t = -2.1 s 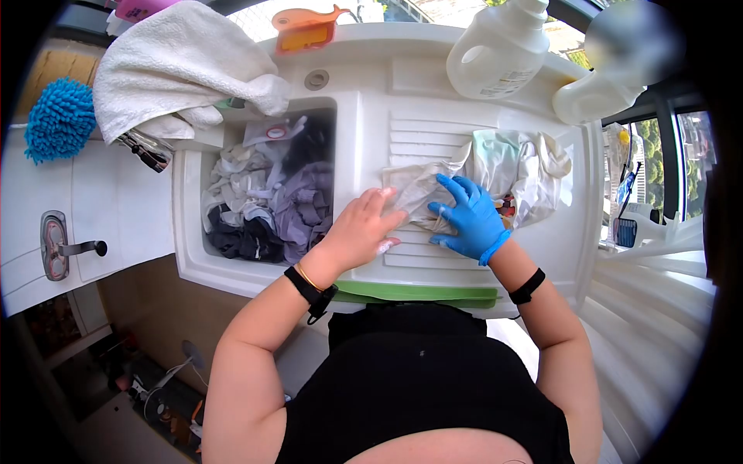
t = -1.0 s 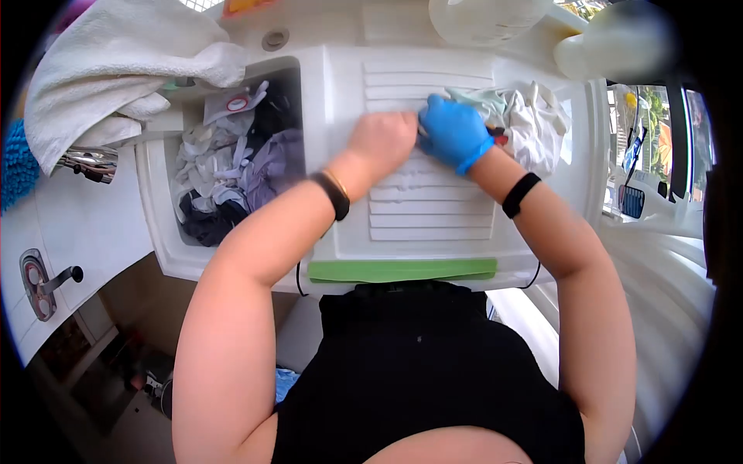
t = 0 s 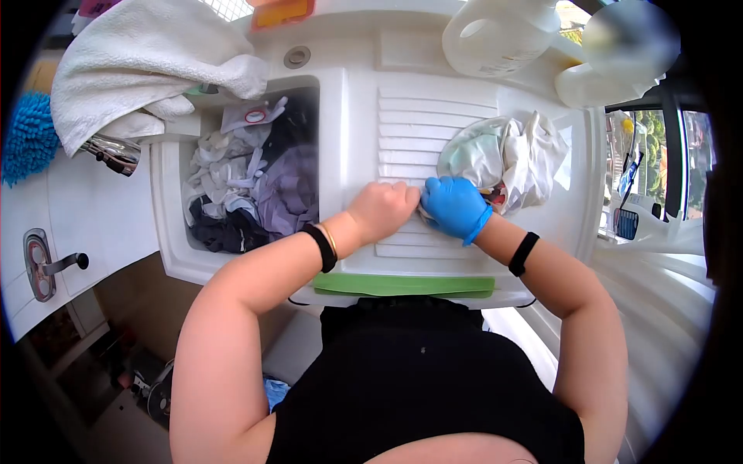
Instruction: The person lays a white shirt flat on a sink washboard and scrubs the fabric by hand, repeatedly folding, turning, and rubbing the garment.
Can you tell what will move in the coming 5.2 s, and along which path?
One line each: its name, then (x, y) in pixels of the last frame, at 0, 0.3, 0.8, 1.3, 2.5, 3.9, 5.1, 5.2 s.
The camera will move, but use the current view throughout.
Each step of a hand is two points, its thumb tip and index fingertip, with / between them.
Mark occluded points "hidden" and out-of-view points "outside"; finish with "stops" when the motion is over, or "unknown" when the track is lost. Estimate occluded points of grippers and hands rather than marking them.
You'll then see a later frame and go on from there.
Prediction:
white shirt with burger print: (502, 165) (502, 155) (496, 164) (502, 154) (478, 308) (477, 310) (439, 240) (437, 229)
left hand: (405, 200)/(402, 199) (407, 155)/(405, 152) (401, 206)/(397, 202) (402, 158)/(399, 154) (428, 297)/(443, 271) (464, 303)/(476, 246) (293, 189)/(336, 165) (299, 175)/(335, 149)
right hand: (429, 203)/(435, 200) (420, 164)/(427, 158) (424, 213)/(431, 203) (418, 166)/(423, 153) (548, 280)/(516, 206) (571, 230)/(568, 163) (557, 198)/(541, 197) (553, 180)/(537, 177)

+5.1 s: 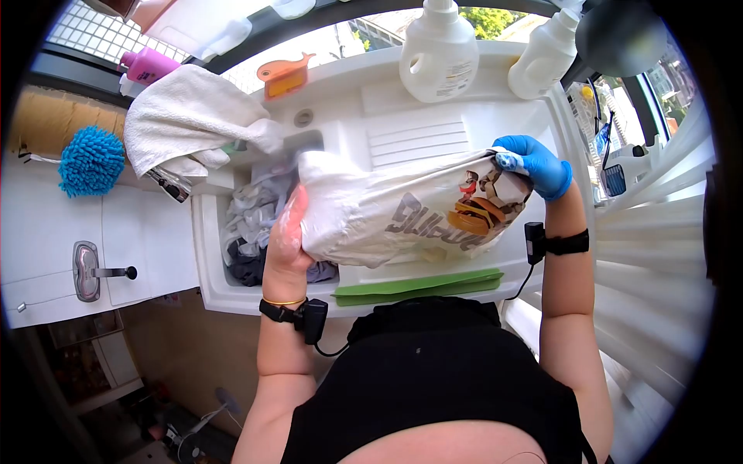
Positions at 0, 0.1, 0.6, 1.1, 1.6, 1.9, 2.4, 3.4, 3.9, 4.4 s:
white shirt with burger print: (409, 211) (407, 205) (419, 197) (416, 194) (424, 186) (428, 180) (425, 189) (458, 230) (440, 219) (431, 214)
left hand: (301, 188)/(330, 175) (304, 179)/(328, 165) (348, 194)/(351, 194) (379, 231)/(370, 221) (390, 205)/(377, 196) (441, 231)/(433, 207) (449, 249)/(460, 185) (405, 221)/(404, 193) (391, 216)/(384, 209) (376, 182)/(370, 175)
right hand: (498, 157)/(488, 163) (494, 147)/(484, 152) (492, 144)/(491, 143) (472, 175)/(492, 157) (499, 146)/(493, 141) (510, 142)/(502, 138) (487, 166)/(469, 143) (503, 181)/(480, 159) (456, 191)/(454, 174) (447, 167)/(452, 150)

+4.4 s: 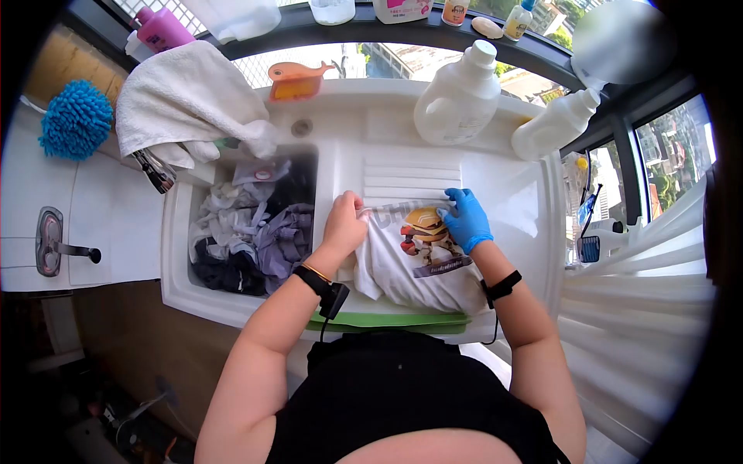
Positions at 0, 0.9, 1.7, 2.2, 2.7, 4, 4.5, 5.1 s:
white shirt with burger print: (413, 255) (415, 264) (407, 256) (395, 258) (396, 255) (405, 260) (409, 242) (405, 244)
left hand: (365, 214)/(361, 205) (398, 224)/(401, 195) (378, 219)/(386, 189) (276, 195)/(280, 197) (273, 183)/(277, 193) (369, 260)/(367, 246) (372, 207)/(364, 181) (367, 190)/(362, 181)
right hand: (438, 212)/(445, 197) (408, 220)/(414, 215) (401, 204)/(408, 192) (423, 267)/(415, 257) (423, 278)/(421, 272) (437, 246)/(437, 240) (449, 199)/(458, 186) (429, 193)/(435, 177)

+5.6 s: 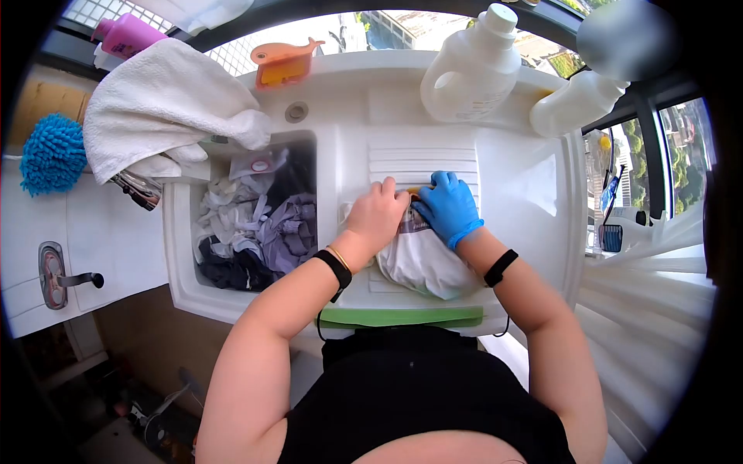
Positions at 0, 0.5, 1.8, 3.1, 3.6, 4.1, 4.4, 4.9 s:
white shirt with burger print: (418, 246) (420, 237) (420, 235) (408, 185) (403, 170) (405, 187) (405, 178) (404, 171)
left hand: (398, 210)/(397, 203) (404, 188)/(404, 182) (379, 188)/(377, 181) (386, 185)/(390, 171) (389, 171)/(387, 161) (387, 184)/(389, 175) (391, 178)/(392, 169) (390, 160)/(391, 153)
right hand: (418, 204)/(425, 198) (423, 181)/(426, 181) (436, 180)/(434, 173) (418, 186)/(417, 169) (413, 178)/(414, 169) (421, 179)/(416, 174) (420, 170)/(414, 161) (421, 167)/(417, 157)

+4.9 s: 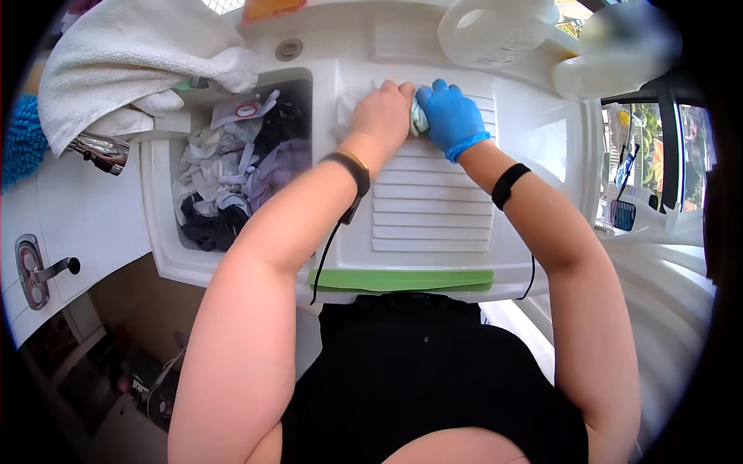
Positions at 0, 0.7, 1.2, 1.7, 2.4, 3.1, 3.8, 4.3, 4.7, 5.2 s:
white shirt with burger print: (416, 116) (411, 103) (412, 137) (417, 177) (412, 169) (417, 131) (422, 151) (431, 207) (439, 202) (438, 203)
left hand: (400, 102)/(401, 94) (398, 95)/(400, 84) (396, 127)/(400, 116) (396, 161)/(402, 149) (397, 161)/(402, 147) (403, 128)/(405, 117) (407, 148)/(406, 134) (350, 243)/(355, 225) (357, 182)/(352, 177) (380, 228)/(379, 223)
right hand: (434, 113)/(430, 101) (430, 101)/(424, 90) (431, 130)/(424, 121) (433, 161)/(428, 154) (431, 161)/(428, 154) (433, 132)/(430, 123) (435, 148)/(428, 135) (484, 249)/(485, 241) (492, 156)/(496, 141) (497, 221)/(503, 212)

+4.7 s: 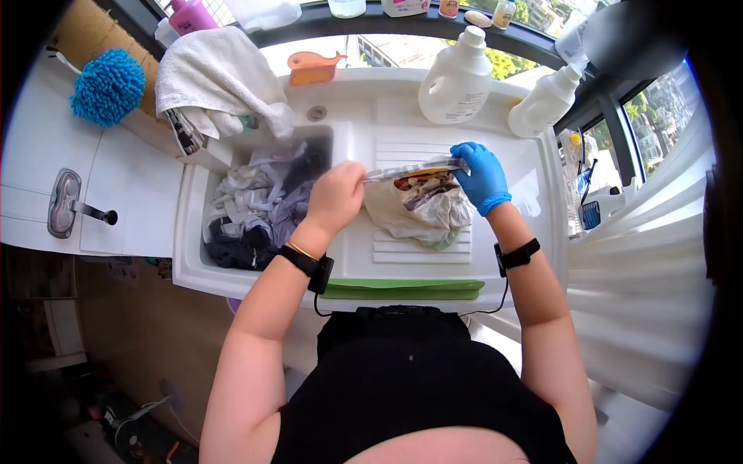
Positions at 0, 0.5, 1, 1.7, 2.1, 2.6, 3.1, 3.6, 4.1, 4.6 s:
white shirt with burger print: (420, 202) (421, 204) (427, 202) (418, 222) (392, 219) (395, 224) (417, 224) (404, 221) (484, 201) (469, 189)
left hand: (364, 187)/(360, 182) (379, 223)/(379, 219) (390, 228)/(381, 217) (367, 194)/(375, 203) (350, 192)/(353, 197) (297, 173)/(303, 171) (406, 174)/(408, 200) (361, 218)/(358, 206) (417, 225)/(424, 201) (388, 211)/(385, 207)
right hand: (456, 171)/(456, 158) (468, 218)/(471, 210) (472, 194)/(471, 195) (478, 192)/(454, 187) (439, 181)/(426, 187) (436, 184)/(425, 189) (430, 190)/(417, 193) (437, 195)/(425, 196) (570, 162)/(549, 152) (409, 204)/(407, 187)

